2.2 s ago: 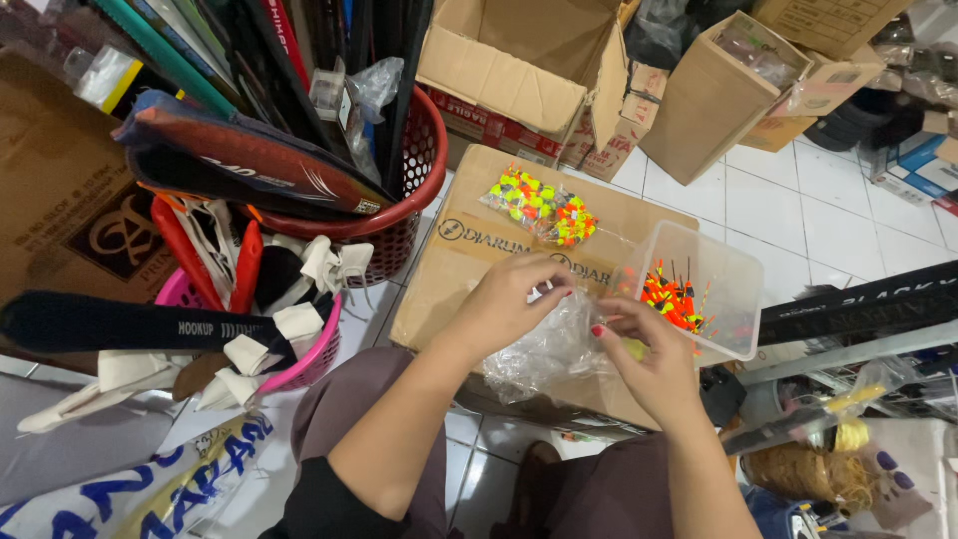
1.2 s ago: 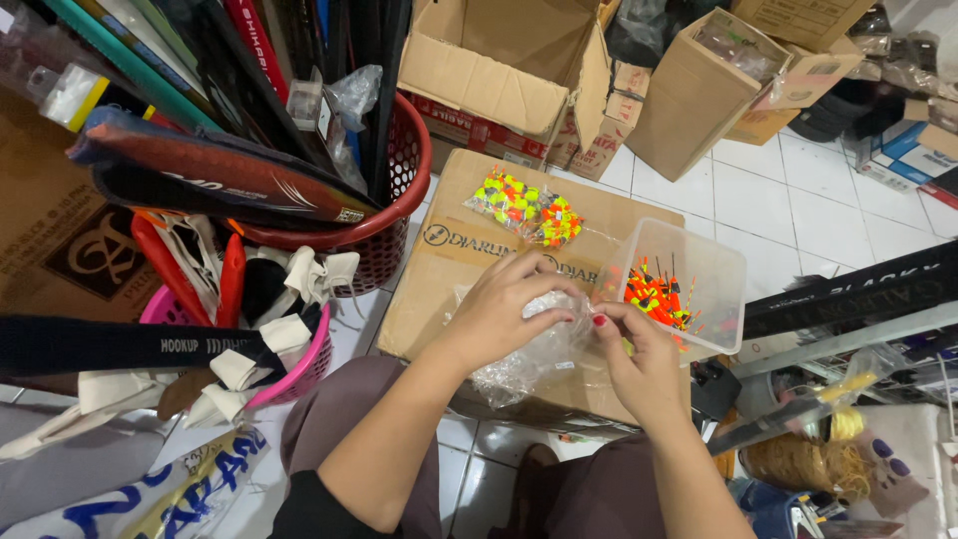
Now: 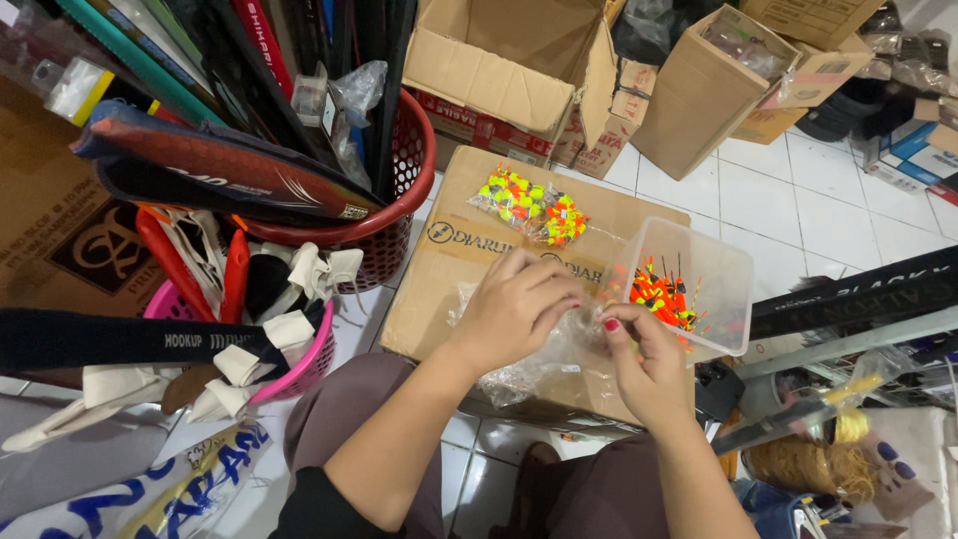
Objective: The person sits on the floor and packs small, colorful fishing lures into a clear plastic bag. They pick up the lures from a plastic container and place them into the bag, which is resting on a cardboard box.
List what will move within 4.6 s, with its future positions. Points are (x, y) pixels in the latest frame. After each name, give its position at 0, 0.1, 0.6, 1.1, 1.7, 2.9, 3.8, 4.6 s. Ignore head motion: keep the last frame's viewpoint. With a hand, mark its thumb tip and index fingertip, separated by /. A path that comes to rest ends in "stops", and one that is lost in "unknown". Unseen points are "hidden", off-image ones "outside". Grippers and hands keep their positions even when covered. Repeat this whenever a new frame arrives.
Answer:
empty clear plastic bag with white sticker: (572, 341) (575, 344) (574, 349) (576, 354) (578, 349) (571, 360) (659, 295) hidden
crumpled pile of clear plastic bags: (512, 374) (512, 374) (512, 374) (512, 374) (512, 374) (512, 374) (517, 337) (511, 328)
left hand: (579, 300)/(579, 299) (572, 296)/(574, 295) (564, 293)/(560, 277) (543, 291)/(546, 290) (539, 294)/(536, 288) (564, 304)/(564, 296) (476, 307)/(508, 266) (447, 275)/(436, 278)
right hand: (614, 322)/(600, 319) (618, 320)/(606, 317) (619, 315)/(607, 312) (620, 315)/(608, 313) (636, 310)/(623, 307) (597, 325)/(585, 321) (721, 312)/(750, 293) (542, 375)/(557, 319)

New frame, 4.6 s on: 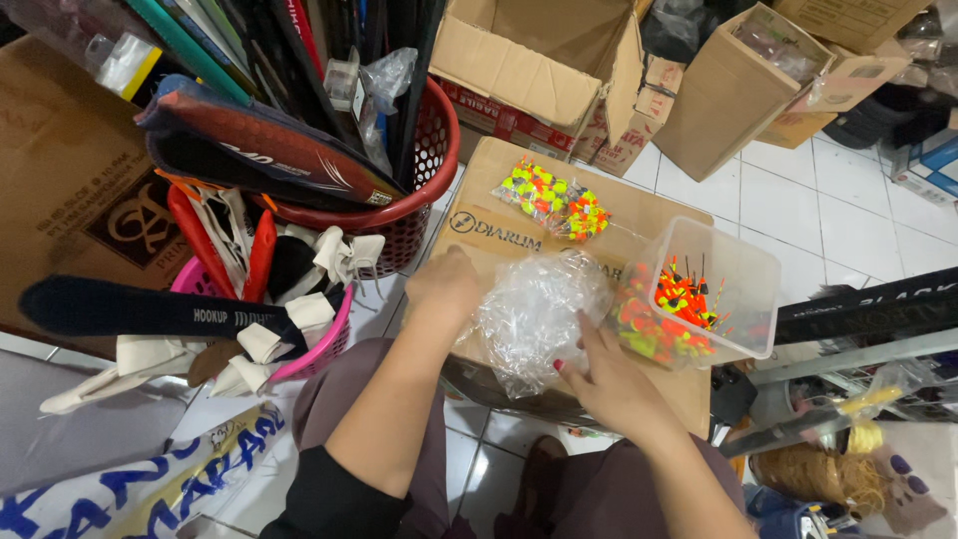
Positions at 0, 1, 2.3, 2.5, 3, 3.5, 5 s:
crumpled pile of clear plastic bags: (539, 319) (555, 312) (522, 296) (522, 315) (543, 327) (560, 315) (560, 315)
clear bag of yellow and orange fishing lures: (584, 216) (584, 216) (584, 216) (584, 216) (586, 204) (569, 244) (599, 297)
left hand: (471, 264)/(459, 267) (555, 292)/(544, 251) (548, 340)/(537, 310) (549, 323)/(543, 313) (542, 309)/(538, 303) (572, 254)/(536, 228) (588, 271)/(600, 256)
right hand: (562, 368)/(579, 314) (557, 405)/(538, 377) (553, 295)/(543, 268) (560, 246)/(563, 223) (556, 239)/(581, 213) (611, 255)/(631, 229) (647, 313)/(685, 269)

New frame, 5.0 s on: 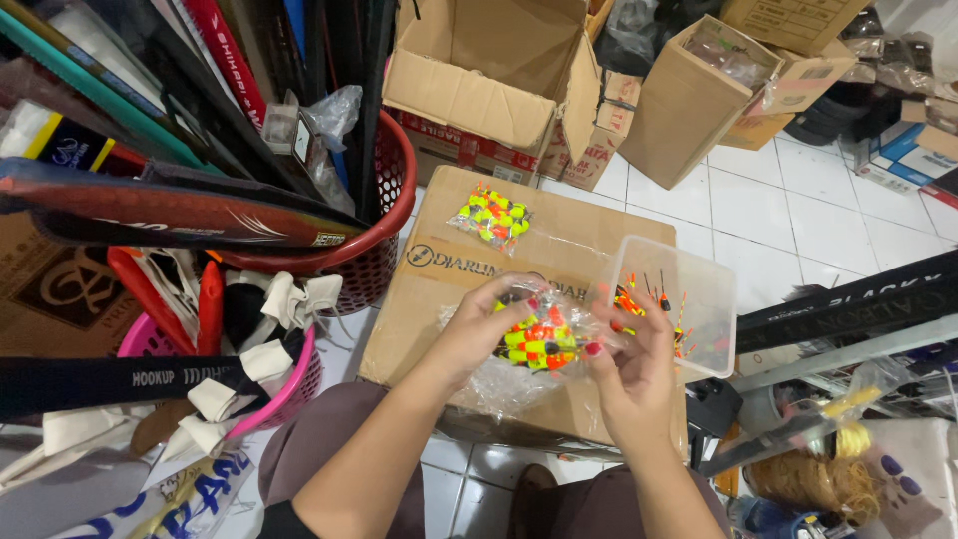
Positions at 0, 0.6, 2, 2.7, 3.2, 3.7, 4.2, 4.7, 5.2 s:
clear bag of yellow and orange fishing lures: (540, 335) (546, 287) (538, 335) (532, 350) (531, 365) (525, 377) stops
left hand: (534, 306)/(545, 289) (559, 332)/(549, 276) (545, 312)/(540, 279) (543, 314)/(539, 311) (551, 321)/(554, 308) (544, 322)/(551, 312) (547, 325)/(550, 317) stops
right hand: (594, 346)/(630, 297) (595, 345)/(603, 321) (575, 352)/(612, 294) (574, 347)/(593, 302) (578, 350)/(580, 322) (574, 343)/(575, 330) (571, 342)/(562, 329) (570, 340)/(560, 330) (574, 342)/(567, 338)

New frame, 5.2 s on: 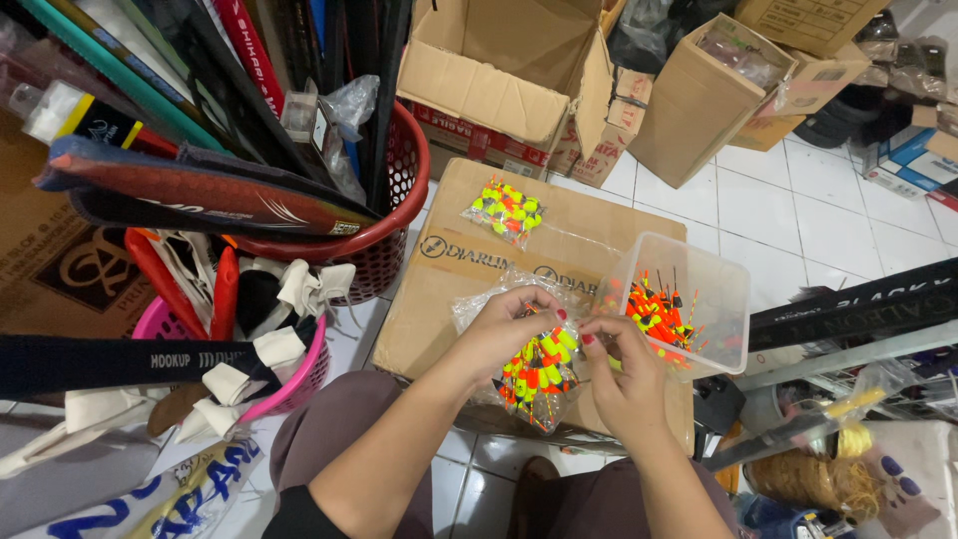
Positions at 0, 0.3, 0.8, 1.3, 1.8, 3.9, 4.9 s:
clear bag of yellow and orange fishing lures: (537, 370) (536, 371) (550, 361) (543, 362) (540, 375) (548, 354) (558, 377)
left hand: (559, 317)/(563, 312) (554, 311)/(560, 307) (572, 329)/(571, 306) (566, 326)/(561, 321) (567, 317)/(573, 316) (502, 414)/(604, 458) (584, 311)/(589, 311)
right hand: (591, 335)/(583, 331) (583, 339)/(586, 298) (601, 334)/(593, 321) (579, 340)/(581, 315) (592, 337)/(590, 332) (579, 347)/(587, 334) (612, 327)/(604, 316)

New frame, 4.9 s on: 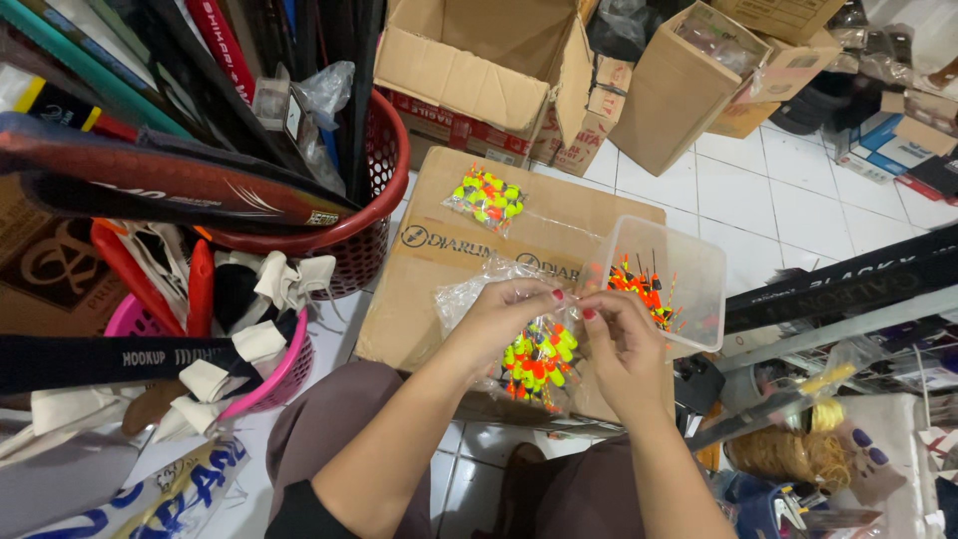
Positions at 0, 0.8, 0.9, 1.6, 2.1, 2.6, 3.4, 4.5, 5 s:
clear bag of yellow and orange fishing lures: (539, 361) (532, 358) (531, 358) (526, 338) (529, 360) (539, 335) (549, 329) (558, 292) (565, 301)
left hand: (563, 294)/(568, 294) (555, 292)/(561, 295) (552, 293)/(557, 295) (532, 273)/(537, 274) (552, 293)/(553, 290) (544, 275)/(551, 288) (550, 270)/(562, 276) (554, 295)/(546, 274) (554, 303)/(544, 283)
right hand: (591, 309)/(583, 298) (582, 313)/(575, 304) (579, 313)/(575, 296) (585, 312)/(586, 289) (575, 318)/(571, 303) (595, 315)/(590, 305) (596, 311)/(587, 328) (547, 456)/(598, 488) unknown

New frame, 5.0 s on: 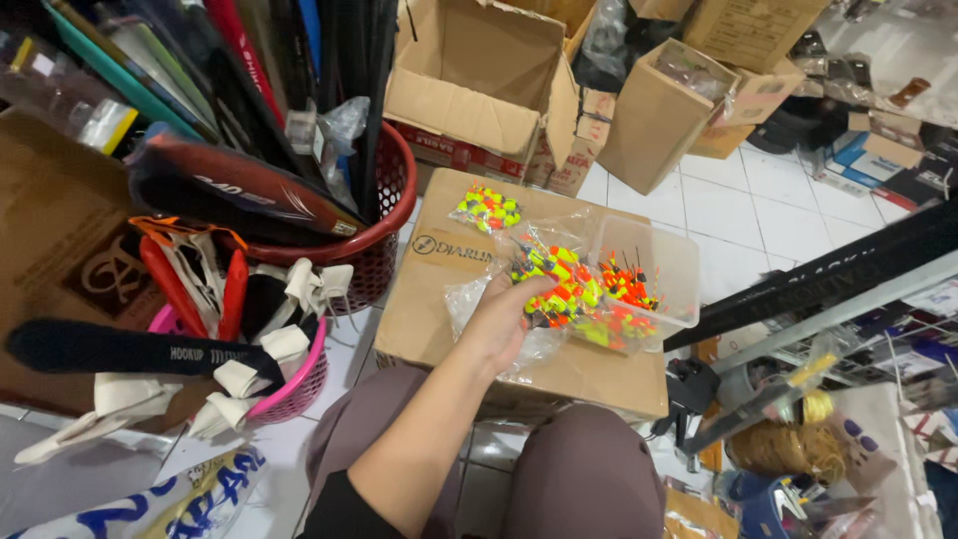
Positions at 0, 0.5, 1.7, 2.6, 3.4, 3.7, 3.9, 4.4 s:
clear bag of yellow and orange fishing lures: (555, 284) (538, 288) (531, 286) (529, 279) (533, 284) (530, 282) (528, 284) (541, 316)
left hand: (545, 285)/(536, 271) (534, 265)/(526, 262) (541, 277)/(525, 263) (549, 303)/(531, 278) (531, 266)/(525, 260) (527, 266)/(524, 255) (527, 265)/(516, 253) (514, 265)/(517, 287)

